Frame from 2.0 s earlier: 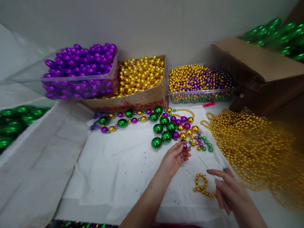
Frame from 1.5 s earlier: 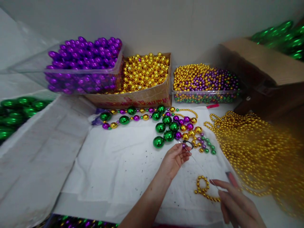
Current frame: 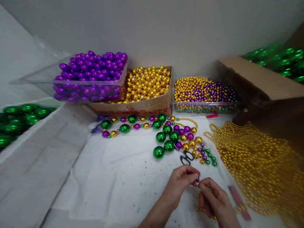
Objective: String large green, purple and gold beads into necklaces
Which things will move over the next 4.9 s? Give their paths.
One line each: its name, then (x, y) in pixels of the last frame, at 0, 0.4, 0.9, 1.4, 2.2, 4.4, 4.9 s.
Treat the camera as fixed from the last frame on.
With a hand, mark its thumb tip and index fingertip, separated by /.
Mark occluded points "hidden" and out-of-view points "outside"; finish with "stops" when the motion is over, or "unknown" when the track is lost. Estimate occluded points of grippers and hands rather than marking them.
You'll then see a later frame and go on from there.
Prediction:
long beading needle: (197, 183) (211, 180) (229, 176) (218, 186) (205, 178) hidden (198, 181)
small purple bead: (197, 180) (199, 175) (201, 169) (202, 164) stops
small green bead: (208, 162) (208, 162) (201, 159) (193, 156) (197, 163) (214, 212) (214, 212)
large gold bead: (186, 147) (186, 147) (186, 147) (186, 147) (186, 147) (181, 155) (185, 158)
left hand: (198, 174)/(199, 175) (195, 161)/(193, 157) (209, 160)/(214, 161) (193, 155)/(193, 152) (198, 164)/(192, 153) (181, 153)/(180, 151) (185, 159)/(182, 153)
right hand: (200, 183)/(197, 191) (255, 206)/(251, 213) (240, 194)/(234, 198) (235, 206)/(223, 198) (216, 193)/(209, 195) unknown

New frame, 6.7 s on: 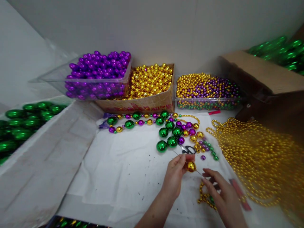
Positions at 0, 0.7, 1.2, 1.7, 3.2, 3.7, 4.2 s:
long beading needle: (190, 166) (219, 159) (206, 170) (201, 175) (200, 163) (220, 149) (218, 119)
small purple bead: (203, 158) (204, 157) (190, 151) (186, 151) hidden (214, 180) (214, 180)
large gold bead: (191, 167) (216, 187) stops
left hand: (186, 156)/(192, 158) (203, 160)/(209, 157) (189, 151)/(190, 147) (185, 149)/(184, 148) (193, 157)/(194, 157) (184, 155)/(185, 154) (192, 167)/(191, 162)
right hand: (205, 179)/(204, 173) (226, 174)/(219, 169) (218, 188)/(209, 180) (217, 195)/(209, 186) (210, 171)/(207, 174) (226, 162)/(223, 163) (229, 147)/(226, 149)

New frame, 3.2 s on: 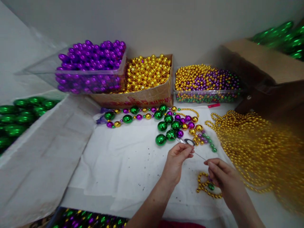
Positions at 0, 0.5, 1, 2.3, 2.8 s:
long beading needle: (198, 155) (219, 140) (217, 110) (207, 146) (198, 157)
small purple bead: hidden (211, 170) (211, 170) (176, 164) (176, 169)
large gold bead: (213, 177) (213, 177) (213, 177) (172, 173) (169, 172)
large green bead: (161, 140) (161, 140) (161, 140) (161, 140) (160, 133)
left hand: (192, 149)/(192, 149) (183, 147)/(183, 147) (190, 159)/(190, 154) (176, 164)/(177, 161) (179, 136)/(175, 132)
right hand: (208, 162)/(205, 165) (224, 153)/(221, 154) (228, 138)/(225, 140) (213, 158)/(210, 158) (208, 171)/(202, 169)

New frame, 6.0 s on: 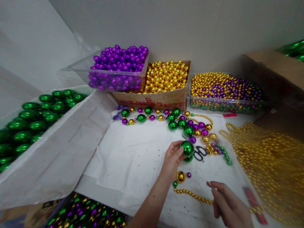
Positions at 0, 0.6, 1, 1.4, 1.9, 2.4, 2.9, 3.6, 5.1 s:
long beading needle: (202, 174) (200, 171) (199, 169) (205, 169) (197, 156) (182, 156) (182, 155) (168, 149) (220, 148)
large green bead: (187, 149) (187, 148) (186, 146) (187, 148) (182, 149) (173, 150) (175, 149) (176, 166) (177, 180)
left hand: (183, 148)/(183, 144) (182, 147)/(183, 143) (182, 146)/(182, 142) (181, 145)/(182, 145) (175, 143)/(181, 146) (167, 145)/(174, 148) (168, 144)/(174, 146) (167, 145)/(174, 147) (184, 166)/(183, 169)
right hand: (213, 187)/(209, 186) (211, 188)/(206, 183) (211, 185)/(206, 180) (217, 183)/(213, 182) (210, 170)/(202, 161) (193, 165)/(187, 160) (192, 167)/(186, 159) (191, 172)/(186, 164) (226, 168)/(220, 162)

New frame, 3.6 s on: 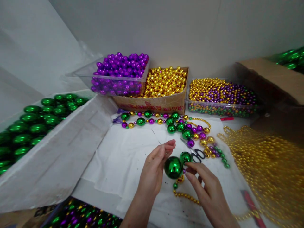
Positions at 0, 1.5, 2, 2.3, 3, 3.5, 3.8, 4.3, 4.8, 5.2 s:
long beading needle: (166, 151) (217, 151) (219, 162) (222, 167) (218, 168) (209, 175) (208, 176) (209, 177) (211, 172) (211, 168)
large green bead: (173, 167) (175, 182) (183, 179) stops
small gold bead: hidden hidden hidden hidden (206, 146) (195, 146) (194, 147) (196, 147) (206, 156) (219, 181)
left hand: (165, 148)/(173, 149) (183, 169)/(182, 172) (191, 161)/(189, 152) (199, 154)/(199, 144) (206, 150)/(206, 145) (193, 148)/(193, 144) (192, 147)/(192, 145) (194, 148)/(192, 144) (199, 149)/(198, 142) (195, 146)/(198, 142)
right hand: (188, 174)/(184, 166) (223, 170)/(217, 165) (220, 177)/(215, 174) (225, 184)/(219, 180) (229, 193)/(219, 183) (225, 203)/(214, 193) (226, 203)/(214, 194) (226, 203)/(215, 195) (223, 192)/(214, 188) (222, 190)/(216, 188)

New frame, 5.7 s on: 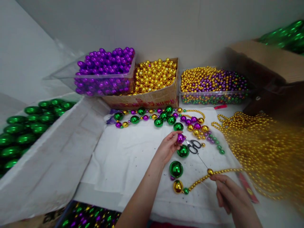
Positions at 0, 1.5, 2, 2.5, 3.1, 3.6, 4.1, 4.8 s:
long beading needle: (203, 161) (196, 155) (195, 148) (200, 147) (222, 157) (222, 158) (227, 157) (228, 157)
small gold bead: (210, 172) (202, 165) (206, 162) (202, 170) (202, 170) (202, 170) (202, 170) hidden
large purple bead: (181, 138) (196, 154) (200, 157) (207, 173) stops
left hand: (178, 136)/(182, 133) (195, 150)/(199, 149) (199, 148)/(204, 150) (200, 139)/(205, 141) (209, 142)/(213, 143) (209, 140)/(212, 140) (215, 143)/(215, 141) (210, 147)/(215, 149)
right hand: (217, 180)/(211, 179) (205, 170)/(203, 168) (211, 173)/(210, 165) (208, 162)/(207, 165) (226, 167)/(221, 163) (228, 168)/(222, 165) (231, 169)/(225, 166) (233, 170)/(230, 166)

